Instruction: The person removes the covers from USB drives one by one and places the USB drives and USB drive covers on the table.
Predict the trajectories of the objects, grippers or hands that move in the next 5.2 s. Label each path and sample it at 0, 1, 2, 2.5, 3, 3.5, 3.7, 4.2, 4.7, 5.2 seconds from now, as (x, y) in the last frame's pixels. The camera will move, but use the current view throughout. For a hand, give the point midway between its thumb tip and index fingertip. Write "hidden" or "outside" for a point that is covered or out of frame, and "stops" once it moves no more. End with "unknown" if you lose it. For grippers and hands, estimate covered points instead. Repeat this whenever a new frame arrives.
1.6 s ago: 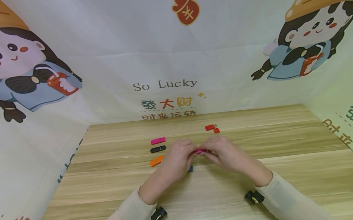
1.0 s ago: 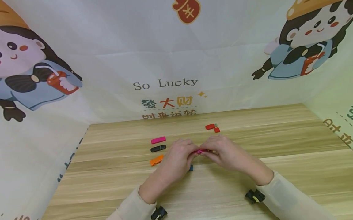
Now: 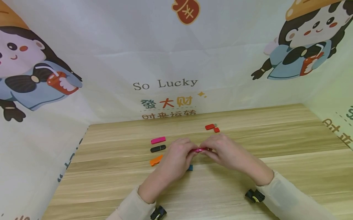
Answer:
pink USB drive: (196, 150) (195, 147) (203, 137) (210, 135) (216, 134) (219, 135) stops
pink USB cap: (204, 149) (212, 146) (227, 143) (230, 145) (232, 146) (233, 147) (233, 147) (234, 147) (233, 144) (231, 143)
left hand: (193, 148) (192, 146) (198, 135) (203, 132) (207, 131) (210, 133) (210, 133) (211, 133) (211, 133) (209, 130)
right hand: (194, 149) (203, 145) (216, 143) (220, 144) (222, 145) (224, 146) (224, 146) (224, 146) (223, 145) (222, 142)

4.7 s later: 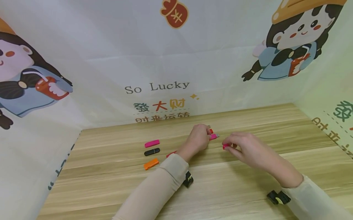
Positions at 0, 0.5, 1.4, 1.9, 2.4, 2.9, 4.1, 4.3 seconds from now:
pink USB cap: (226, 145) (224, 144) (221, 140) (219, 139) stops
left hand: (204, 134) (203, 132) (193, 133) (187, 139) (177, 144) (171, 147) (153, 141) (150, 138)
right hand: (216, 146) (215, 143) (213, 140) (212, 138) (211, 138) (211, 138) (207, 138) (206, 140)

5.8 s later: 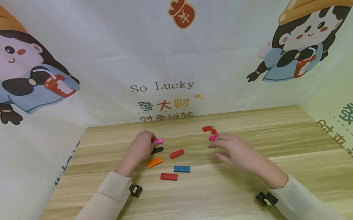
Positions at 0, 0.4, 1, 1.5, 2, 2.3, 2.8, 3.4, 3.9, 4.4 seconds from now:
pink USB drive: (156, 142) (157, 142) (159, 141) (167, 141) (176, 144) (183, 146) (190, 147) stops
pink USB cap: (161, 141) (161, 141) (164, 140) (173, 140) (182, 142) (188, 145) (196, 146) (198, 146) stops
left hand: (154, 140) (154, 140) (157, 140) (164, 140) (173, 142) (178, 144) (185, 146) (187, 146) (189, 147) (190, 148)
right hand: (204, 149) (203, 149) (201, 147) (197, 145) (194, 143) (191, 144) (189, 144) (189, 146) stops

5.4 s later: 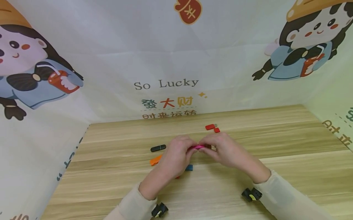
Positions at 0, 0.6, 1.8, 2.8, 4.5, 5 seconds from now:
pink USB drive: (196, 147) (196, 147) (196, 149) (194, 146) hidden (225, 144)
pink USB cap: (202, 146) (202, 147) (203, 147) (217, 142) (239, 141) (239, 141)
right hand: (192, 146) (193, 147) (195, 148) (207, 142) (228, 141) (229, 141)

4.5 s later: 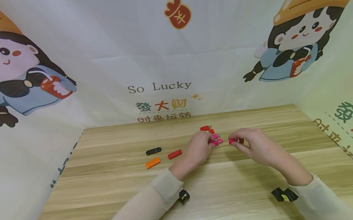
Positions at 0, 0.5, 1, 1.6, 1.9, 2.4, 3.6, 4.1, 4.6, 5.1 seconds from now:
pink USB cap: (232, 141) (232, 142) (233, 143) (233, 143) (233, 144) (232, 146) (230, 151) stops
right hand: (222, 141) (222, 142) (223, 142) (223, 143) (223, 143) (223, 145) (221, 149) (221, 149) (221, 148) (216, 144)

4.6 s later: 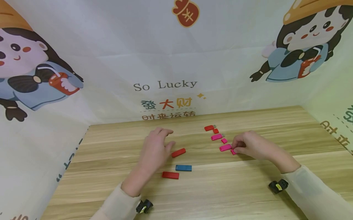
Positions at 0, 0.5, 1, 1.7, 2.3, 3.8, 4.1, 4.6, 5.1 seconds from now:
black USB drive: (160, 149) (160, 149) (160, 149) (159, 149) (159, 148) (172, 142) (179, 142) (190, 143) (198, 144)
left hand: (170, 135) (163, 132) (156, 136) (155, 143) (155, 147) (168, 141) (174, 141) (184, 142) (191, 142)
right hand: (225, 148) (220, 144) (211, 142) (202, 141) (199, 143) (197, 140) (195, 140) (192, 140) (192, 141)

